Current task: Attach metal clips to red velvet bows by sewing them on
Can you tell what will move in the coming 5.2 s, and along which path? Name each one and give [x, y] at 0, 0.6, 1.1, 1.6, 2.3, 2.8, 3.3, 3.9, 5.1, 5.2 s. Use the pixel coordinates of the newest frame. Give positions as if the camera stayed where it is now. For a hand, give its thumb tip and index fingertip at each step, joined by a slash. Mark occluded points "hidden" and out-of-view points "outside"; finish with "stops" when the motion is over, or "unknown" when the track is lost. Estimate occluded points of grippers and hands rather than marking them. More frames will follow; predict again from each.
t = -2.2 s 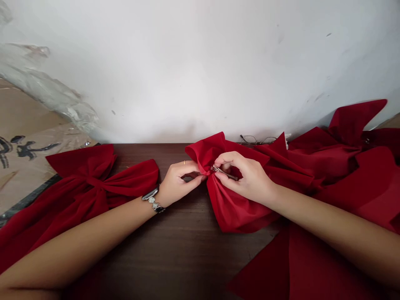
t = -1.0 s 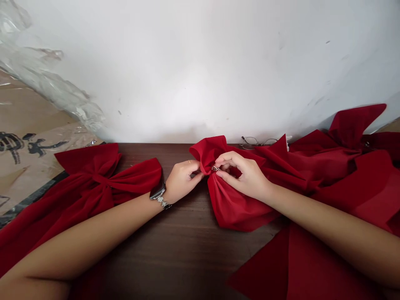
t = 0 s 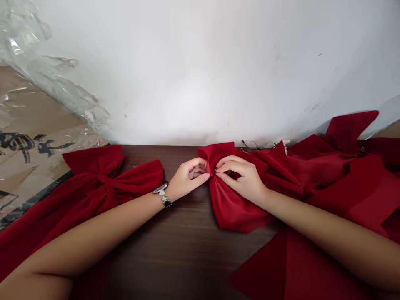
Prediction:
red velvet bow: [230, 192] [229, 186] [227, 188] [227, 187] stops
sewing needle with red thread: hidden [335, 108] [217, 170] [218, 167] hidden hidden hidden [223, 171] [222, 175] [223, 176]
left hand: [213, 177]/[209, 170] [210, 168]/[205, 171] [210, 168]/[208, 167] [210, 168]/[212, 164] [212, 173]/[210, 163] [212, 175]/[209, 164] [211, 173]/[208, 166] [214, 175]/[211, 168] stops
right hand: [219, 173]/[218, 177] [327, 102]/[329, 113] [218, 172]/[221, 169] [220, 168]/[221, 173] [231, 161]/[222, 161] unknown

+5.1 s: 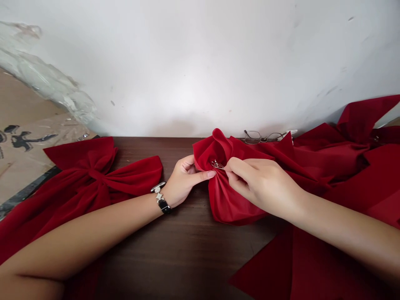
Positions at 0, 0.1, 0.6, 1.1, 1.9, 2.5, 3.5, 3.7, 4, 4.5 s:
red velvet bow: [226, 182] [226, 182] [226, 182] [226, 182] [230, 185] [230, 192] [232, 187] [226, 181] [224, 180] [223, 183]
silver metal hair clip: [220, 166] [220, 166] [220, 167] [219, 166] [222, 171] [229, 179] [227, 174] [220, 166] [217, 164] [215, 166]
left hand: [217, 174]/[212, 164] [216, 174]/[211, 164] [216, 175]/[212, 166] [217, 173]/[212, 162] [218, 177]/[215, 168] [220, 182]/[218, 172] [212, 174]/[208, 170] [205, 163]/[201, 164] [204, 161]/[197, 163] [199, 167]/[187, 168]
right hand: [234, 171]/[238, 185] [235, 172]/[238, 187] [233, 171]/[235, 184] [230, 169]/[233, 178] [225, 180]/[228, 175] [222, 182]/[209, 161] [225, 170]/[222, 149] [236, 152]/[240, 156] [225, 176]/[223, 170] [224, 176]/[227, 173]

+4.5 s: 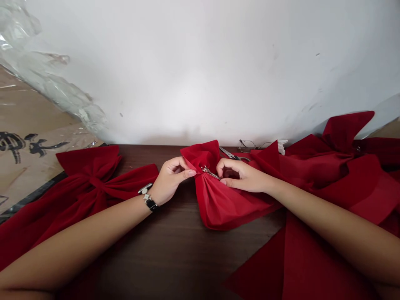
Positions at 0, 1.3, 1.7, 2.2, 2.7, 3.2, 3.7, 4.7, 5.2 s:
red velvet bow: [219, 188] [218, 179] [219, 178] [220, 177] [219, 178] [218, 178] [219, 177] [221, 184] [222, 184]
silver metal hair clip: [211, 172] [216, 167] [216, 167] [216, 165] [216, 165] [216, 165] [220, 163] [221, 167] hidden
sewing needle with red thread: hidden [199, 225] [214, 204] [197, 166] [201, 164] [201, 165] [203, 163] [209, 171] [209, 168]
left hand: [197, 172]/[187, 174] [203, 220]/[188, 214] [217, 205]/[205, 207] [194, 164]/[197, 168] [196, 165]/[196, 164] [198, 167]/[199, 165] [198, 164]/[199, 167] [209, 171]/[211, 173] [209, 170]/[214, 169]
right hand: [220, 182]/[223, 179] [221, 171]/[222, 175] [220, 172]/[222, 176] [222, 169]/[223, 174] [221, 170]/[222, 173] [222, 170]/[222, 173] [223, 166]/[223, 170] [216, 171]/[216, 169] [216, 172]/[219, 171]

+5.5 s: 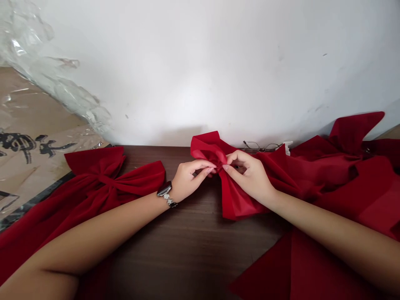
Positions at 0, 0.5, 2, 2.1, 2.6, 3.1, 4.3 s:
sewing needle with red thread: [215, 168] [214, 169] [208, 174] stops
left hand: [212, 169]/[216, 168] [212, 170]/[212, 172] [206, 174]/[206, 175] stops
right hand: [225, 166]/[228, 169] [221, 170]/[227, 171] [221, 174]/[217, 171] [221, 173]/[217, 173] [223, 176]/[218, 175] stops

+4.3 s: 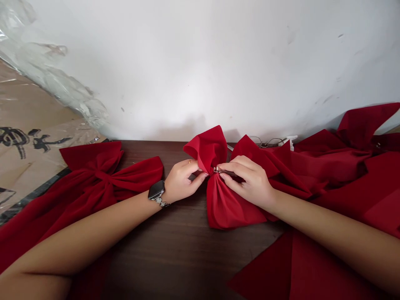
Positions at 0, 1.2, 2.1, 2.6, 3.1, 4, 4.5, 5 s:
silver metal hair clip: [223, 171] [220, 167] [218, 170] [227, 170] [228, 168] [221, 163] stops
sewing needle with red thread: [208, 173] [207, 169] [260, 145] [355, 102] [270, 142] [220, 166] [295, 133] [307, 161]
left hand: [206, 172]/[208, 173] [205, 168]/[195, 174] [214, 166]/[210, 168] [211, 162]/[213, 161] [212, 163]/[212, 163] [215, 169]/[215, 161] [212, 166]/[210, 161] [212, 165]/[211, 160]
right hand: [223, 173]/[218, 172] [222, 170]/[217, 168] [222, 169]/[223, 172] [349, 87]/[365, 93] unknown

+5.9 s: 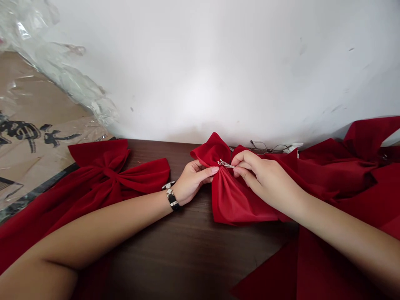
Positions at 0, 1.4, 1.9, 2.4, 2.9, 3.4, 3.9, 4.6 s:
sewing needle with red thread: [234, 168] [229, 172] [227, 173] [224, 174] hidden hidden hidden [207, 154]
left hand: [220, 168]/[220, 164] [220, 172]/[220, 169] [221, 173]/[221, 169] [210, 171]/[217, 168] [214, 168]/[216, 169] [215, 171]/[217, 170] [221, 172]/[219, 171] [204, 148]/[202, 154]
right hand: [238, 169]/[237, 171] [234, 171]/[237, 178] [234, 171]/[236, 178] [230, 174]/[235, 177] [233, 176]/[233, 179] [232, 177]/[229, 173] [232, 187]/[227, 182] [230, 167]/[227, 163]

